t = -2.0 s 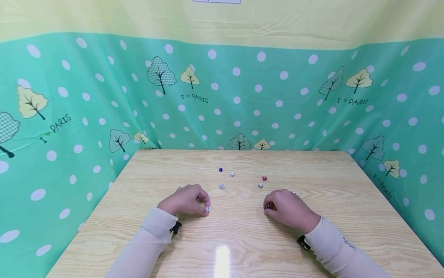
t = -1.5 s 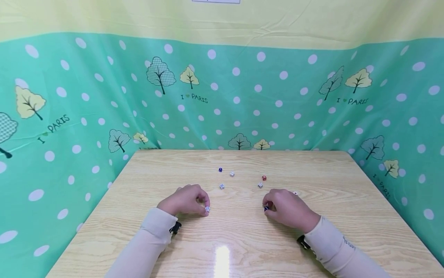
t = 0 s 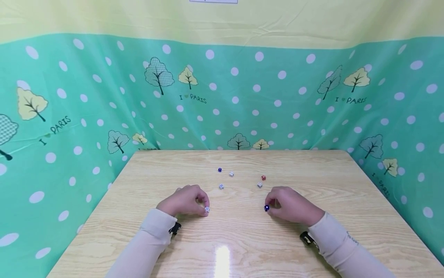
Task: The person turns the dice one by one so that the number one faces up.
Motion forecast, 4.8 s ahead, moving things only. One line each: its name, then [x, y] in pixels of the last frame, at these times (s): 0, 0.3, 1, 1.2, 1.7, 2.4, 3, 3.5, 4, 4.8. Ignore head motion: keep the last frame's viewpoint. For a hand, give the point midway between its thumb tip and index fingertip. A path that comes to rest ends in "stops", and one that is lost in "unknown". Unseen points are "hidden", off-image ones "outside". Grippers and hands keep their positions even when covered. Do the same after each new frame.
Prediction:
dark blue die: [266, 208] [267, 208] [274, 201] [278, 196] [288, 185] [287, 195] [288, 194] [291, 194] [291, 194] hidden
right hand: [265, 212] [265, 212] [271, 205] [277, 200] [287, 189] [285, 196] [287, 197] [290, 197] [289, 195] [263, 187]

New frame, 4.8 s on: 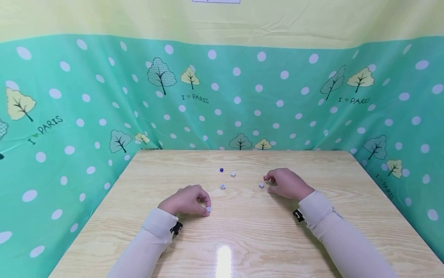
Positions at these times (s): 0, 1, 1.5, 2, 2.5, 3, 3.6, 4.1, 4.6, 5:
white die: [262, 186] [262, 185] [264, 197] [269, 210] stops
right hand: [265, 187] [259, 188] [263, 199] [267, 213] stops

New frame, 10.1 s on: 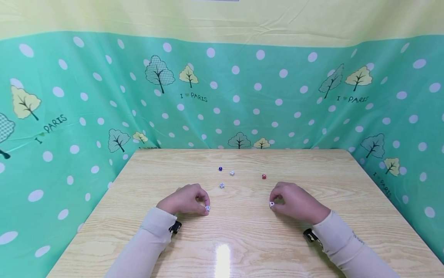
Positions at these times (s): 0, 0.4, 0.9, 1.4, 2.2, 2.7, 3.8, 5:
white die: [272, 204] [277, 200] [280, 196] [284, 194] [287, 193] [288, 193] hidden hidden
right hand: [271, 208] [275, 203] [279, 199] [282, 197] [286, 195] [287, 195] [277, 188] [262, 180]

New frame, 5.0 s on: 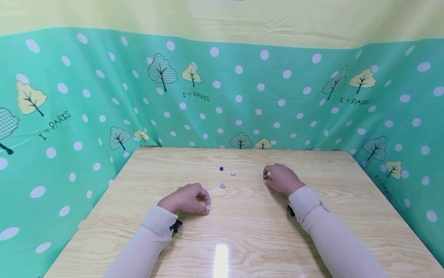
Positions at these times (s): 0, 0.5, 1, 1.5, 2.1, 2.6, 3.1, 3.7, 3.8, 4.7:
red die: [265, 177] [268, 185] [271, 194] [274, 205] [277, 211] [277, 210] stops
right hand: [263, 180] [264, 184] [266, 192] [274, 209] [277, 216] [275, 216] stops

